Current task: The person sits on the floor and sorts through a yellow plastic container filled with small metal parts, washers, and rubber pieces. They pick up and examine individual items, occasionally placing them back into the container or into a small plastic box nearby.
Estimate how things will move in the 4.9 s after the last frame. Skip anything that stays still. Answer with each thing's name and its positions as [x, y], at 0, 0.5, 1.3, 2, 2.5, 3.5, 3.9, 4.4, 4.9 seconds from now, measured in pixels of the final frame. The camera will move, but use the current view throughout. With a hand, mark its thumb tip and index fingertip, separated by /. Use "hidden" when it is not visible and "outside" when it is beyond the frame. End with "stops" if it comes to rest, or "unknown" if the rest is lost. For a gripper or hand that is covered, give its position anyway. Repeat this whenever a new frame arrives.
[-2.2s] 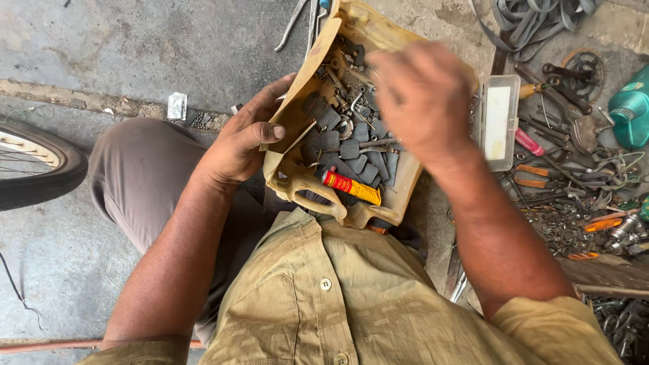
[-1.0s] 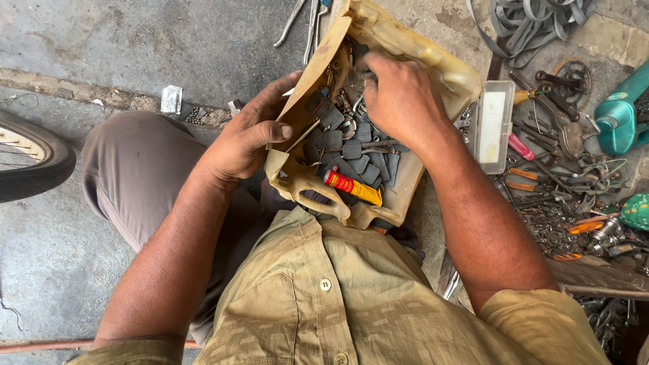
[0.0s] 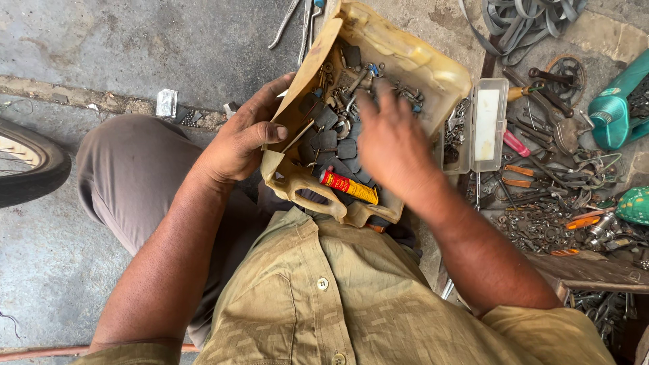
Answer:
yellow plastic container: [361, 117] [359, 116] [359, 121] [359, 121] [363, 115] [382, 126] [395, 123] stops
metal valve stem: hidden [359, 82] [359, 82] [350, 88] [378, 91] [446, 82] [394, 123] [296, 104] hidden
left hand: [283, 134]/[292, 78] [285, 134]/[295, 78] [288, 135]/[297, 76] [289, 137]/[295, 79] [284, 132]/[294, 81] [327, 121]/[301, 68] [399, 142]/[397, 93] [321, 119]/[301, 108] [323, 140]/[312, 104]
right hand: [371, 129]/[369, 91] [336, 183]/[312, 164] [425, 119]/[417, 102] [370, 79]/[360, 77] [380, 93]/[383, 81] [451, 82]/[455, 78] [409, 116]/[406, 112] [394, 123]/[392, 108] [376, 132]/[378, 117]

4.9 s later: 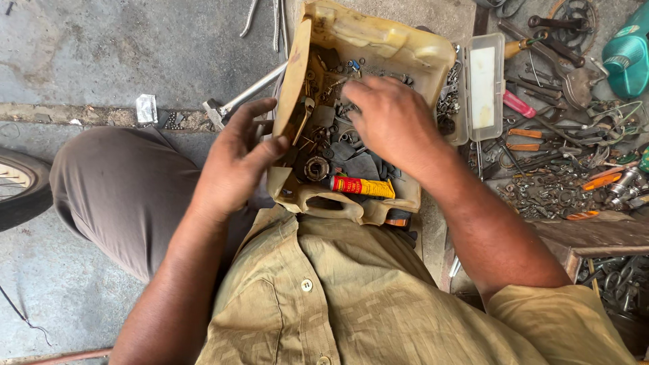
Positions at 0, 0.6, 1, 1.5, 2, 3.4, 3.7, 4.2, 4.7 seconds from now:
metal valve stem: hidden hidden hidden hidden hidden [300, 166] [302, 165] [308, 172] [309, 178]
left hand: [284, 144]/[272, 104] [274, 146]/[266, 103] [281, 145]/[270, 105] [284, 147]/[271, 106] [271, 129]/[259, 106] [307, 175]/[298, 160] [306, 175]/[298, 163] [310, 184]/[305, 166] [312, 187]/[304, 170]
right hand: [350, 122]/[349, 105] [367, 194]/[339, 172] [375, 134]/[363, 124] [388, 80]/[387, 81] [392, 71]/[380, 59] [352, 100]/[350, 89] [351, 106]/[350, 106] [322, 176]/[322, 163] [326, 181]/[327, 168]

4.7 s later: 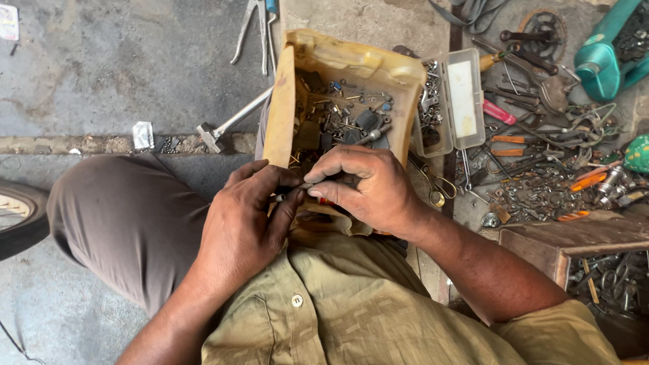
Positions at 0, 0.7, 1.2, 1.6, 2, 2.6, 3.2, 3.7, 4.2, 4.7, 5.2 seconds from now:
metal valve stem: [296, 189] [286, 188] [280, 202] [293, 208] [281, 193] [261, 171] hidden hidden [306, 171] [296, 167] [298, 172]
left hand: [300, 197]/[292, 182] [303, 193]/[293, 183] [308, 204]/[294, 191] [317, 205]/[305, 196] [276, 165]/[263, 143] [277, 172]/[270, 153] [293, 168]/[289, 146] [311, 187]/[320, 159] [307, 180]/[307, 162] [305, 172]/[298, 161] [308, 178]/[302, 162]
right hand: [314, 191]/[314, 179] [330, 173]/[316, 168] [312, 176]/[303, 152] [320, 158]/[282, 122] [345, 145]/[303, 107] [333, 139]/[287, 116] [333, 135]/[287, 108] [388, 107]/[384, 107] [383, 114]/[386, 115] [325, 142]/[321, 133] [314, 165]/[322, 157]

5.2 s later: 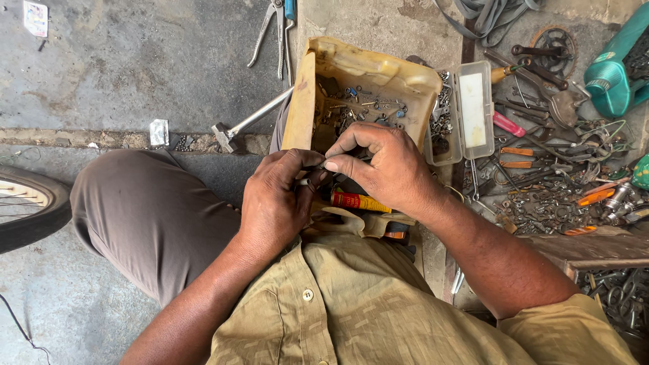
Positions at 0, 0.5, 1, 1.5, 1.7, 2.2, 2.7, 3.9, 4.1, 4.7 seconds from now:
metal valve stem: [312, 170] [313, 162] [312, 161] [315, 154] [316, 155] [319, 156] [319, 162] [316, 162] [321, 158] [331, 147]
small metal nut: hidden hidden [338, 112] [351, 125] [345, 131] [332, 151] [332, 158] hidden hidden hidden
left hand: [321, 177]/[316, 161] [315, 168]/[311, 158] [314, 167]/[308, 157] [315, 165]/[303, 154] [314, 164]/[305, 155] [319, 169]/[309, 153] [319, 172]/[310, 158] [328, 162]/[320, 149] [329, 155]/[326, 139] [342, 142]/[329, 131]
right hand: [328, 165]/[335, 157] [349, 126]/[347, 118] [343, 120]/[341, 107] [359, 127]/[348, 120] [355, 134]/[342, 123] [337, 158]/[332, 137] [337, 163]/[326, 132] [341, 147]/[352, 152] [350, 132]/[354, 136] [349, 109]/[344, 84]

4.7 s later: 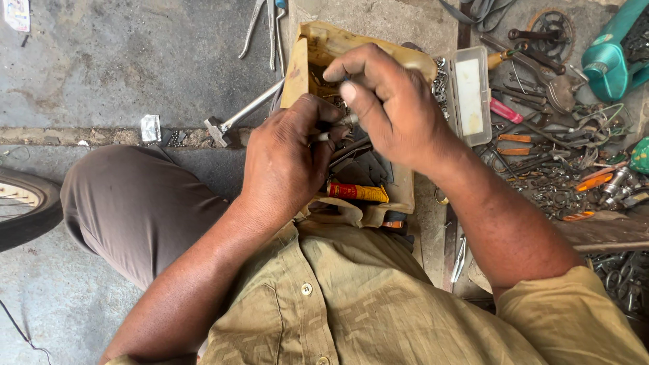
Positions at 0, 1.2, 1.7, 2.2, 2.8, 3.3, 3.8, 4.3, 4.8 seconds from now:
metal valve stem: [324, 136] hidden hidden hidden hidden hidden [248, 133] [243, 131] [237, 130]
left hand: [335, 131]/[322, 119] [319, 145]/[280, 111] [284, 143]/[276, 112] [285, 147]/[277, 114] [288, 147]/[277, 114] [282, 145]/[273, 113] [282, 145]/[274, 113] [290, 149]/[277, 119] [258, 126]/[266, 118]
right hand: [342, 95]/[336, 70] [386, 85]/[390, 69] [401, 103]/[391, 103] [403, 114]/[405, 110] [392, 99]/[373, 90] [354, 120]/[340, 116] [381, 131]/[379, 116] [330, 125]/[323, 117] [344, 102]/[337, 80]

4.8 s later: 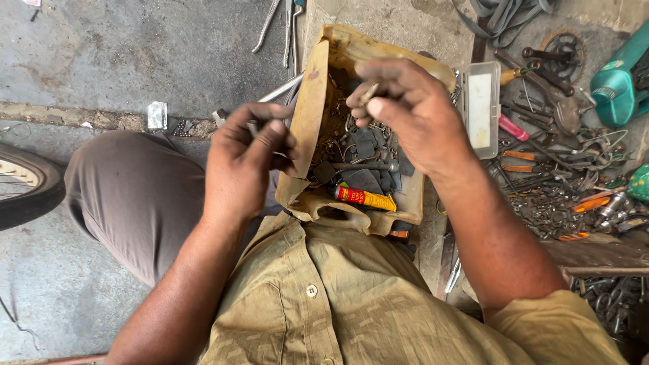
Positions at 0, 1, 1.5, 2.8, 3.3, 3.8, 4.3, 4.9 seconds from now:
red and yellow glue tube: [365, 198] [365, 198] [365, 198] [365, 198] [365, 198] [345, 195] [364, 134] [365, 129]
metal valve stem: [258, 128] [326, 142] [334, 145] [253, 109] [323, 199] [302, 192] stops
short brass valve pin: [369, 93] [344, 140] [356, 146] hidden hidden hidden hidden hidden
left hand: [279, 125]/[287, 117] [340, 151]/[327, 136] [343, 160]/[336, 140] [232, 104]/[254, 123] [319, 208]/[312, 189] [303, 197]/[300, 184] [309, 205]/[303, 189] [309, 202]/[302, 187]
right hand: [367, 107]/[361, 85] [349, 147]/[353, 130] [351, 154]/[353, 136] [398, 136]/[407, 101] [378, 114]/[386, 96] [355, 203]/[346, 163] [375, 153]/[372, 119] [364, 165]/[355, 102]

